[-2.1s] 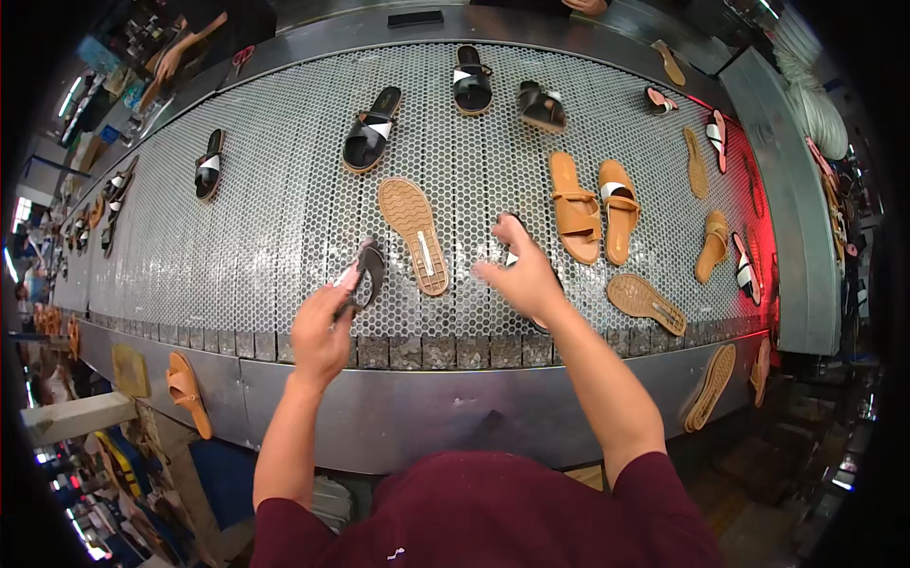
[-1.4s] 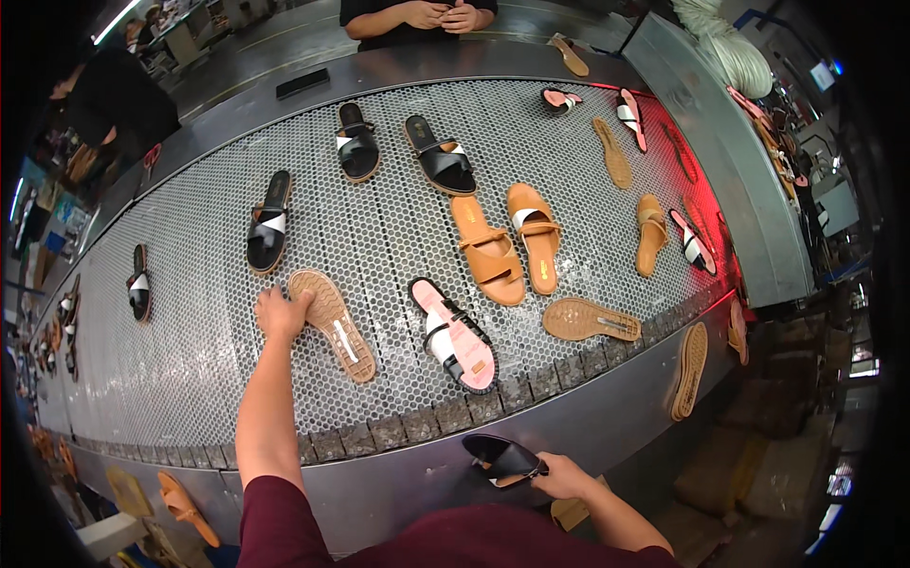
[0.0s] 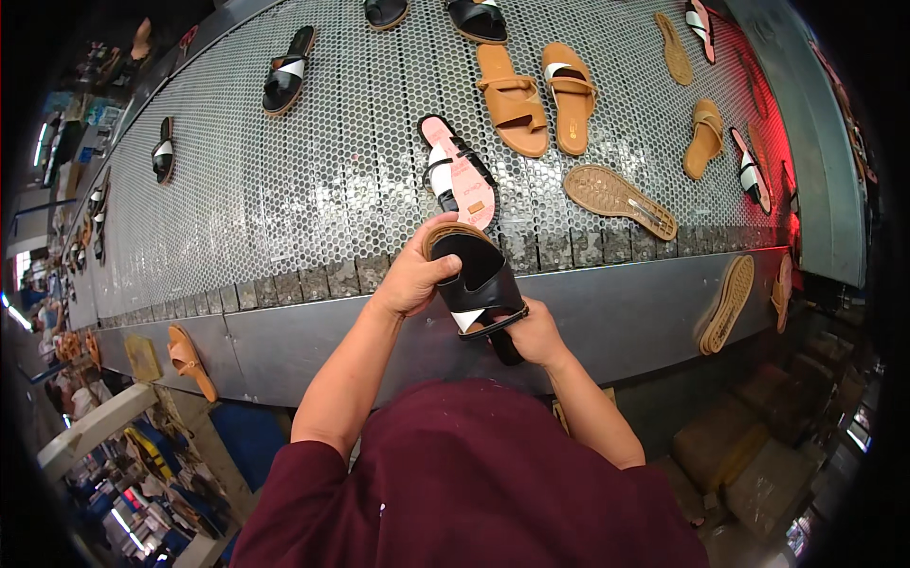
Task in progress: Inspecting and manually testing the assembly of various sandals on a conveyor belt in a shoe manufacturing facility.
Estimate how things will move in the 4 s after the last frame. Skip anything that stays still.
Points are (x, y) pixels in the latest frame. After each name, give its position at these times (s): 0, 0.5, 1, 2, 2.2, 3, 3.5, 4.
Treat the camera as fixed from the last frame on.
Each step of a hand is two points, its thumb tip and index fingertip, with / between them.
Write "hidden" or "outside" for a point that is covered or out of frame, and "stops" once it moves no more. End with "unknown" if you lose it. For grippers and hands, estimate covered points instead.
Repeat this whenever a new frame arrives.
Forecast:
black sandal upper with white stripe: (479, 291) (493, 282) (495, 289) (524, 299) (501, 299) (588, 306) (600, 307) (616, 316)
tan rubber sole: (444, 231) (464, 229) (459, 244) hidden hidden (578, 309) (585, 313) hidden
left hand: (459, 259)/(457, 218) (470, 248)/(471, 222) (464, 261)/(464, 234) (494, 315)/(491, 273) (524, 329)/(538, 289) (532, 334)/(553, 286) (538, 335)/(563, 288) (578, 311)/(576, 266)
right hand: (493, 316)/(488, 311) (498, 311)/(494, 308) (494, 310)/(490, 307) (541, 304)/(543, 315) (540, 306)/(541, 311) (560, 336)/(565, 285) (564, 337)/(570, 285) (601, 297)/(595, 279)

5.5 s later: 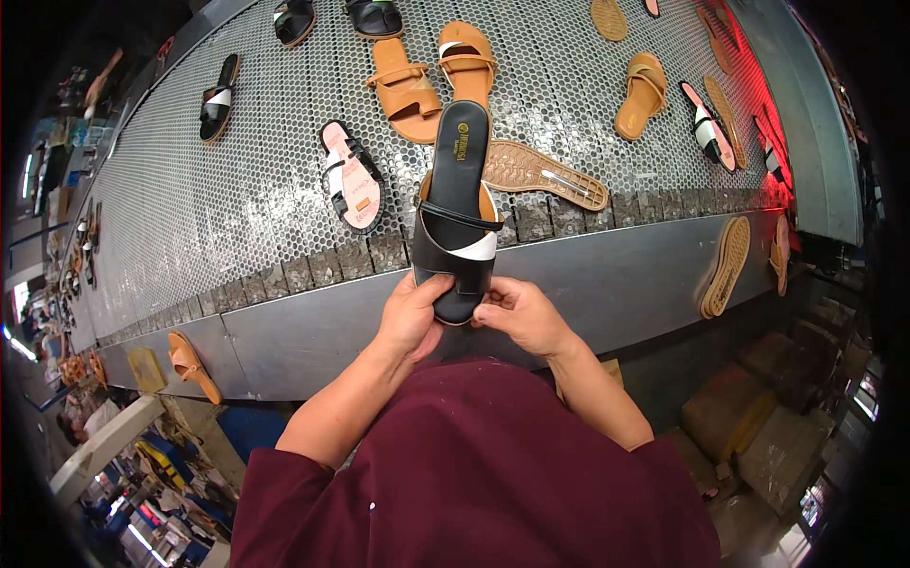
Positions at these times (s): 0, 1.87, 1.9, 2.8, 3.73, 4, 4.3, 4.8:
black sandal upper with white stripe: (456, 216) (500, 1) stops
black sandal upper with white stripe and pink underside: (350, 173) (471, 265) (482, 262) (632, 244) (585, 237) stops
tan rubber sole: (543, 173) (543, 173) (543, 173) (533, 182) (553, 194) (549, 189) (561, 187) (573, 191)
left hand: (447, 274)/(454, 258) (400, 211)/(405, 197) (432, 207)/(435, 193) (479, 170)/(470, 159) (583, 210)/(557, 170) (586, 208)/(564, 175) (590, 206)/(570, 177) (587, 208)/(573, 183)
right hand: (476, 307)/(462, 290) (520, 279)/(510, 231) (526, 293)/(512, 267) (662, 268)/(656, 256) (607, 259)/(602, 266) (603, 260)/(598, 267) (607, 260)/(604, 267) (611, 258)/(606, 266)

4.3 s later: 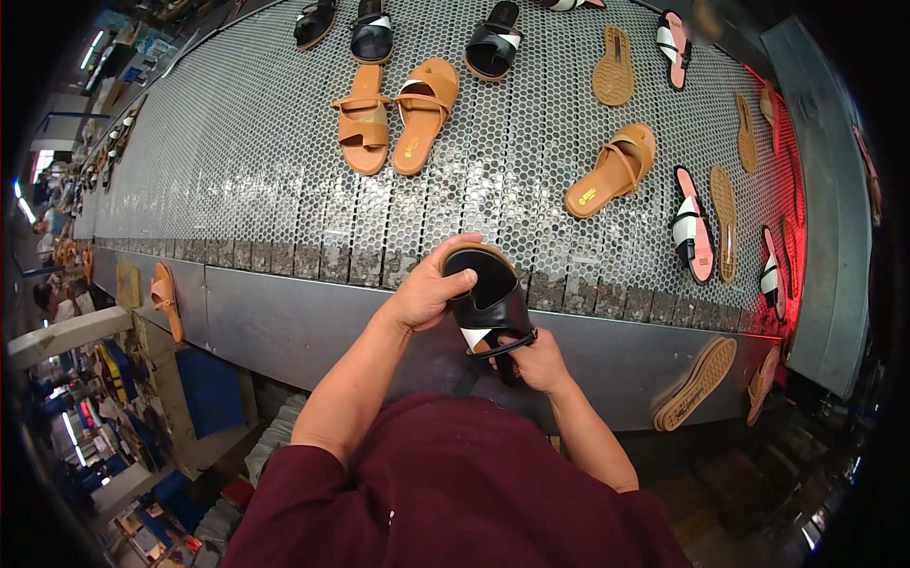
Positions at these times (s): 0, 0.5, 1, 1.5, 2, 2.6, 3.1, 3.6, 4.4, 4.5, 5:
black sandal upper with white stripe and pink underside: (491, 305) (501, 310) (514, 323) (514, 344) (507, 358) (491, 343) (563, 360) (607, 382) (582, 385) (582, 383) (614, 394)
tan rubber sole: (472, 247) (486, 255) (489, 266) hidden hidden hidden (594, 355) (593, 368) hidden hidden hidden
left hand: (476, 274)/(478, 239) (479, 276)/(482, 247) (484, 281)/(488, 264) (492, 295)/(489, 283) (472, 299)/(466, 299) (540, 374)/(559, 346) (553, 379)/(577, 341) (551, 384)/(578, 341) (558, 389)/(580, 352) (564, 389)/(587, 349) (540, 339)/(551, 328)
right hand: (499, 336)/(495, 342) (504, 335)/(499, 342) (507, 342)/(503, 348) (517, 355)/(518, 358) (552, 350)/(557, 353) (557, 359)/(563, 349) (571, 378)/(583, 330) (573, 391)/(584, 337) (573, 376)/(592, 344) (584, 367)/(593, 343) (650, 322)/(644, 301)

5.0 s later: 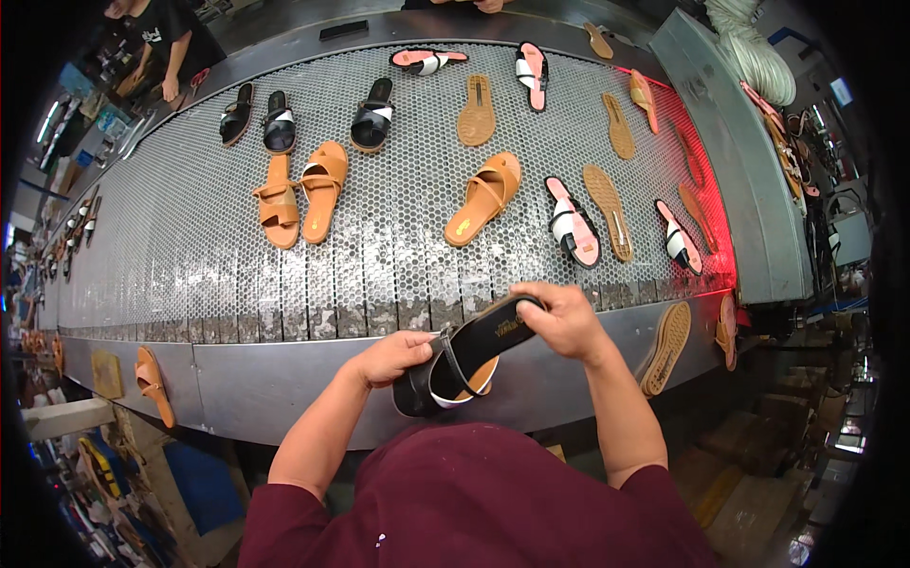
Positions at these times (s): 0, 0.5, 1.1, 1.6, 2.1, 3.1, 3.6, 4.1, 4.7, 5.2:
black sandal upper with white stripe and pink underside: (464, 355) (495, 347) (516, 342) (450, 317) (383, 299) (445, 100) stops
tan sandal with thin strap: (279, 200) (279, 200) (279, 200) (279, 200) (279, 200) (290, 246) (361, 326) (403, 366) (414, 368) (433, 378)
left hand: (435, 347)/(450, 340) (468, 356)/(473, 356) (487, 400)/(489, 388) (445, 371)/(454, 371) (384, 348)/(390, 353) (275, 240)/(271, 246) (346, 369)/(339, 335) (373, 321)/(389, 323) (392, 329)/(405, 328) (416, 361)/(422, 342)
right hand: (522, 307)/(514, 292) (488, 337)/(480, 322) (513, 322)/(502, 311) (465, 372)/(453, 370) (412, 354)/(404, 351) (374, 238)/(384, 220) (378, 277)/(363, 285) (415, 335)/(408, 323) (417, 355)/(414, 330) (435, 362)/(434, 343)

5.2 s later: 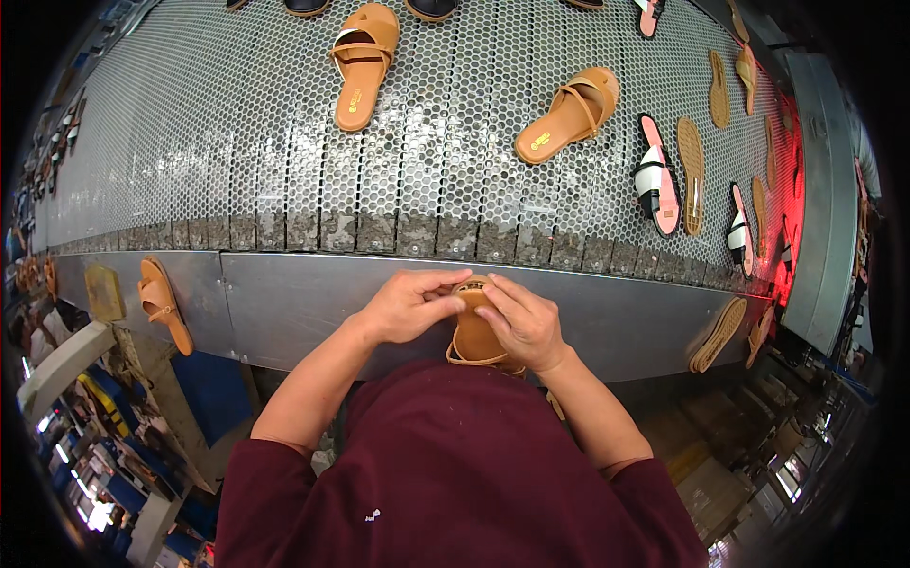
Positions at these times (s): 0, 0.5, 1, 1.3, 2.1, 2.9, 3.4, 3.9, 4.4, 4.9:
tan sandal with thin strap: (479, 329) (491, 336) (506, 328) (510, 332) (524, 340) (544, 340) (554, 345) (564, 346) (590, 345) (637, 321)
left hand: (460, 303)/(469, 277) (480, 319)/(484, 288) (493, 332)/(503, 292) (496, 335)/(509, 300) (508, 331)/(525, 307) (528, 330)/(543, 307) (537, 328)/(553, 309) (543, 329)/(561, 306) (573, 313)/(574, 284) (609, 256)/(611, 239)
right hand: (482, 307)/(488, 287) (495, 321)/(505, 298) (495, 344)/(512, 281) (497, 343)/(514, 289) (517, 328)/(526, 297) (540, 322)/(545, 297) (550, 319)/(549, 305) (562, 319)/(560, 301) (587, 303)/(580, 289) (640, 279)/(622, 248)

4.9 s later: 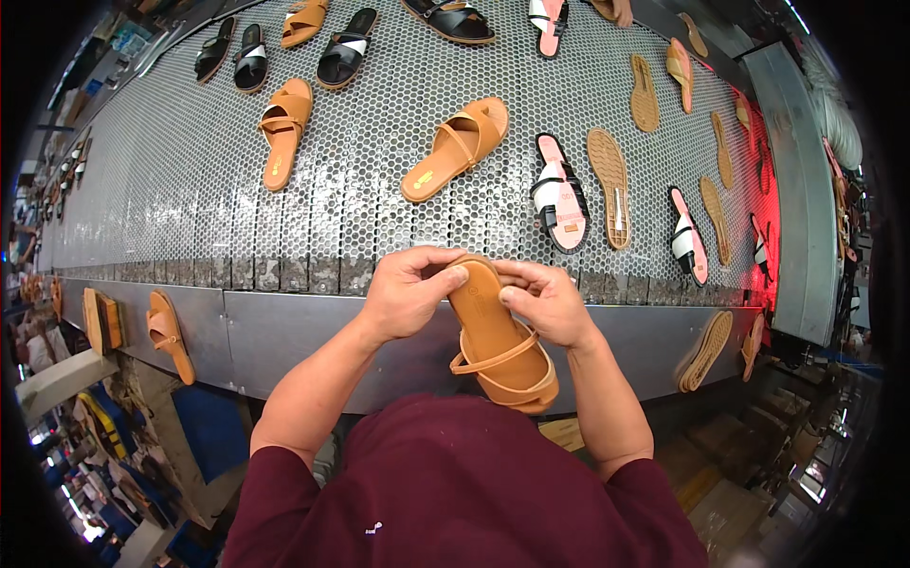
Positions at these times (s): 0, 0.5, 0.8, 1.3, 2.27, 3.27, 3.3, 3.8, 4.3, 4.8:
tan sandal with thin strap: (499, 337) (515, 343) (528, 345) (546, 337) (544, 329) (529, 288) (527, 287) (507, 291) (400, 102) (391, 55)
left hand: (460, 273)/(467, 258) (470, 276)/(477, 262) (485, 280)/(489, 264) (505, 290)/(504, 266) (494, 264)/(497, 252) (452, 271)/(455, 252) (454, 271)/(456, 253) (440, 311)/(447, 300) (376, 153)/(381, 143) (306, 163)/(269, 151)
right hand: (499, 293)/(483, 265) (499, 290)/(485, 286) (504, 276)/(491, 271) (535, 261)/(522, 259) (561, 245)/(541, 253) (603, 288)/(590, 273) (603, 287)/(591, 272) (579, 256)/(568, 244) (538, 307)/(534, 304) (533, 313)/(530, 313)

